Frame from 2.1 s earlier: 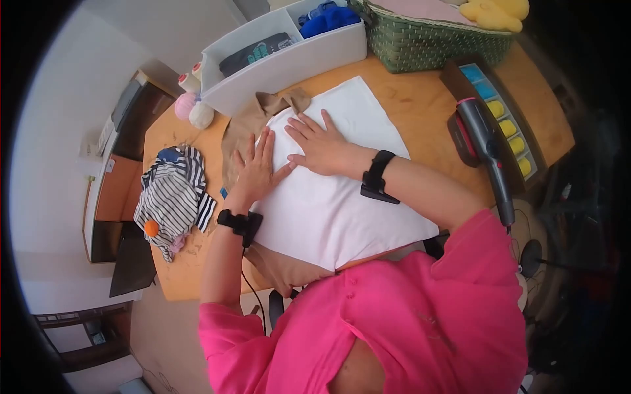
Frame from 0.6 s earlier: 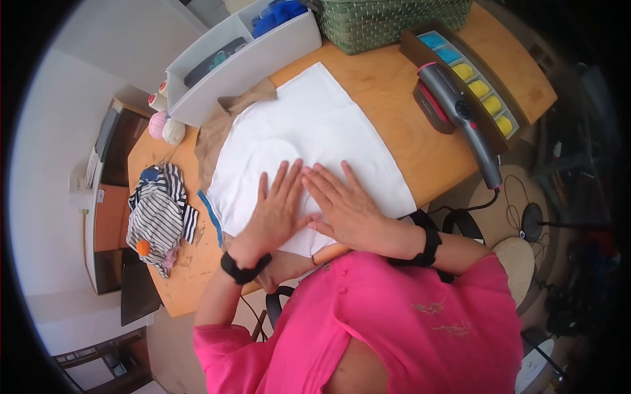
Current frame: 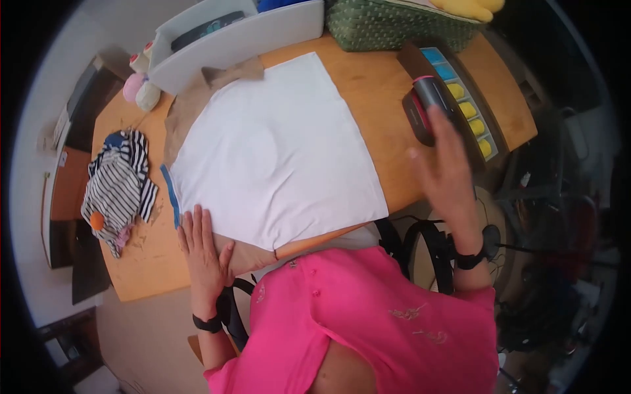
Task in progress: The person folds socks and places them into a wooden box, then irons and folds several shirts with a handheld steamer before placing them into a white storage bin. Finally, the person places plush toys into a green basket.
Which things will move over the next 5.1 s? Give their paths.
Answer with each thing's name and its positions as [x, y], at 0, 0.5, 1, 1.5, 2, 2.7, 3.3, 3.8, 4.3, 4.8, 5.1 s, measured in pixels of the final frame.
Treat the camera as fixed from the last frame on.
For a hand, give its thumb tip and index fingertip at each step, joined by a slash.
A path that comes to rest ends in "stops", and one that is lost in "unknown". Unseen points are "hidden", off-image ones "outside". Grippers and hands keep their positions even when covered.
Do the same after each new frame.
white shirt with tan sleeves: [271, 158] [244, 177] [236, 183] [238, 172] [243, 176] [254, 171] [263, 165] [263, 167] [263, 166] [263, 166] [249, 171]
gray and pink handheld steamer: [434, 110] [438, 121] [354, 153] [218, 226] [326, 205] [352, 161] [390, 146] [338, 211] [397, 177] [428, 146] [438, 126]
left hand: [229, 242]/[205, 210] [203, 242]/[191, 227] [205, 244]/[195, 230] [207, 242]/[195, 235] stops
right hand: [417, 152]/[436, 110] [431, 136]/[441, 130] [356, 193]/[366, 149] [239, 250]/[232, 209] [339, 240]/[344, 193] [354, 201]/[370, 161] [388, 178]/[404, 151] [352, 246]/[361, 200] [399, 210]/[414, 178] [428, 168]/[440, 144] [440, 144]/[447, 127]

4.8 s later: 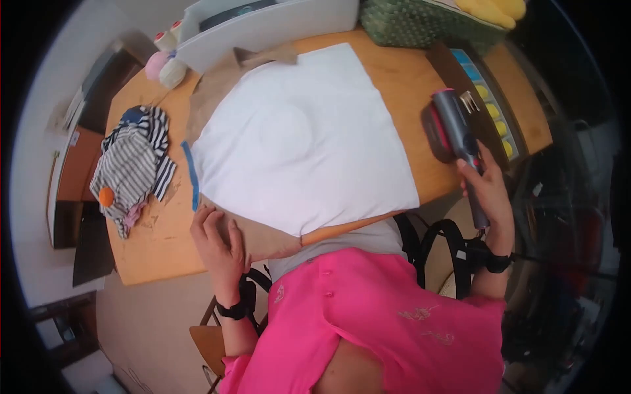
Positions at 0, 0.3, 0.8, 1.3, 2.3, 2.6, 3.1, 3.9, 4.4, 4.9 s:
white shirt with tan sleeves: [294, 148] [281, 151] [274, 158] [284, 151] [278, 125] [272, 126] [270, 126] [269, 129] [279, 121] [280, 125]
gray and pink handheld steamer: [459, 140] [468, 123] stops
left hand: [229, 224]/[220, 214] [226, 224]/[217, 214] [238, 258]/[236, 269] [277, 268]/[267, 250] [223, 153]/[223, 156] [221, 151]/[224, 155] [211, 143]/[233, 129] [209, 181]/[197, 169] [210, 185]/[203, 182] [207, 190]/[203, 196]
right hand: [460, 161]/[469, 140] [470, 139]/[474, 125] [407, 207]/[403, 187] [411, 204]/[406, 192] [372, 110]/[378, 102] [368, 91]/[375, 80] [263, 151]/[262, 157] [343, 105]/[346, 92] [352, 98]/[359, 79] [359, 109]/[374, 99]

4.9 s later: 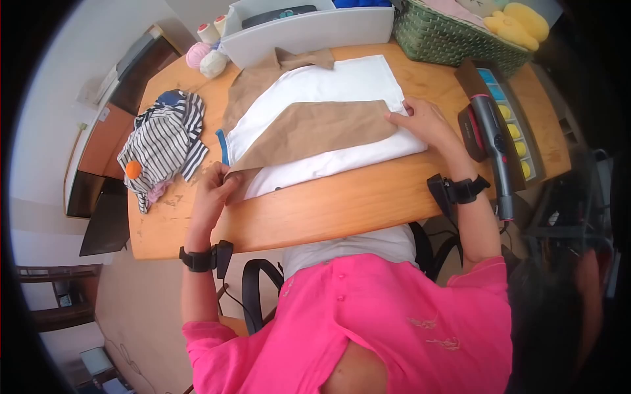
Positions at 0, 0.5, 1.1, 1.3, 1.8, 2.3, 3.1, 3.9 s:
left hand: [237, 175]/[232, 179] [239, 189]/[234, 174] [231, 194]/[229, 190] [230, 202]/[226, 193] [247, 201]/[241, 198] [231, 84]/[219, 85] [233, 103]/[228, 93] [224, 123]/[225, 112]
right hand: [388, 117]/[403, 110] [391, 103]/[399, 95] [405, 115]/[412, 111] [408, 115]/[413, 108] [399, 144]/[407, 142] [377, 66]/[379, 54] [396, 70]/[391, 71] [400, 97]/[395, 97]

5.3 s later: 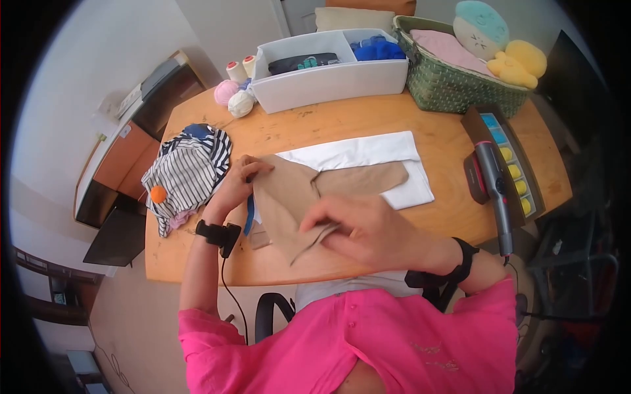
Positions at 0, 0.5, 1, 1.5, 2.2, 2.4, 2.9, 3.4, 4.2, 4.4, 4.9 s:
white shirt with tan sleeves: [330, 182] [331, 185] [332, 185] [336, 184] [339, 183] [339, 184] [346, 179] [340, 181] [310, 186] [317, 186] [287, 192]
left hand: [259, 182]/[271, 169] [256, 165]/[262, 156] [259, 165]/[264, 155] [264, 154]/[271, 148] [262, 160]/[264, 152] [262, 163]/[263, 155] [327, 190]/[329, 158] [378, 195]/[373, 158] [378, 143]/[380, 147] [343, 153]/[344, 152] [261, 180]/[267, 175]
right hand: [327, 235]/[311, 224] [390, 150]/[394, 155] [393, 145]/[397, 149] [392, 151]/[398, 157] [393, 152]/[398, 160] [392, 153]/[397, 159] [422, 148]/[424, 156] [409, 154]/[419, 167] [377, 152]/[370, 157] [386, 134]/[373, 149] [329, 180]/[333, 176]

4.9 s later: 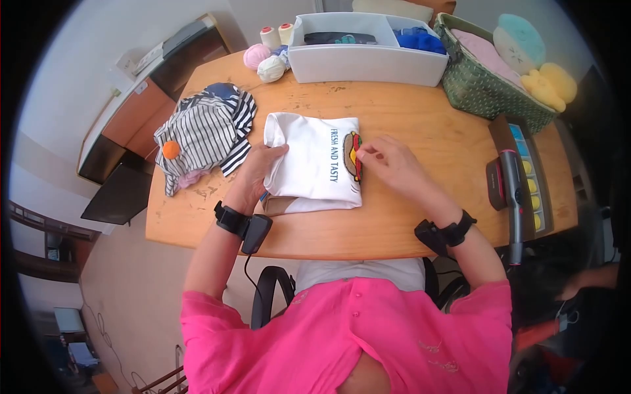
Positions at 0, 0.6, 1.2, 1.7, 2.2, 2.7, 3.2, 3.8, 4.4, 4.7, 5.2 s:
white shirt with tan sleeves: [314, 163] [327, 161] [357, 160] [380, 163] [356, 166] [352, 161] [350, 166] [350, 168] [358, 166] [350, 166] [339, 165]
left hand: [287, 146]/[293, 143] [313, 144]/[315, 140] [398, 136]/[398, 131] [401, 134]/[394, 124] [348, 149]/[349, 143] [338, 151]/[339, 141] [340, 155]/[338, 147] [351, 183]/[347, 139] [344, 198]/[352, 153] [274, 178]/[297, 152] [286, 172]/[316, 159]
right hand: [361, 157]/[365, 154] [359, 168]/[368, 137] [411, 197]/[415, 189] [340, 174]/[368, 146] [346, 258]/[351, 234] [352, 220]/[358, 191] [354, 182]/[373, 136] [357, 189]/[373, 131] [359, 193]/[372, 140] [403, 184]/[388, 164] [389, 182]/[372, 163]

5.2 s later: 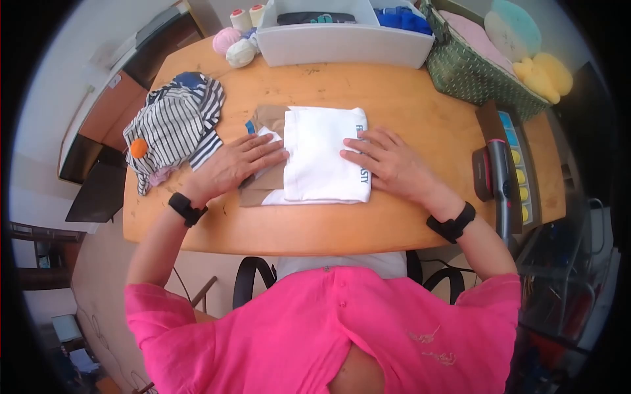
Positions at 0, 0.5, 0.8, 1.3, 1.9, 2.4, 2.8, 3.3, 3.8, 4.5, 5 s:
white shirt with tan sleeves: [311, 156] [317, 154] [298, 102] [298, 6] [312, 18] [314, 20] [316, 18] [315, 19] [312, 11] [309, 16] [309, 16]
left hand: [255, 165]/[285, 150] [279, 167]/[300, 146] [242, 86]/[263, 94] outside/[270, 2] [288, 15]/[286, 9] [276, 20]/[274, 19] [298, 18]/outside [299, 30]/[291, 19] [315, 19]/[297, 33] [167, 172]/[159, 162] [158, 161]/[157, 154]
right hand: [365, 173]/[346, 154] [359, 154]/[345, 133] [357, 76]/[345, 80] outside [349, 15]/[345, 13] [347, 13]/[351, 13] [340, 5]/outside [327, 36]/[340, 2] [322, 9]/[338, 20] [319, 42]/[341, 27] [317, 40]/[342, 29]

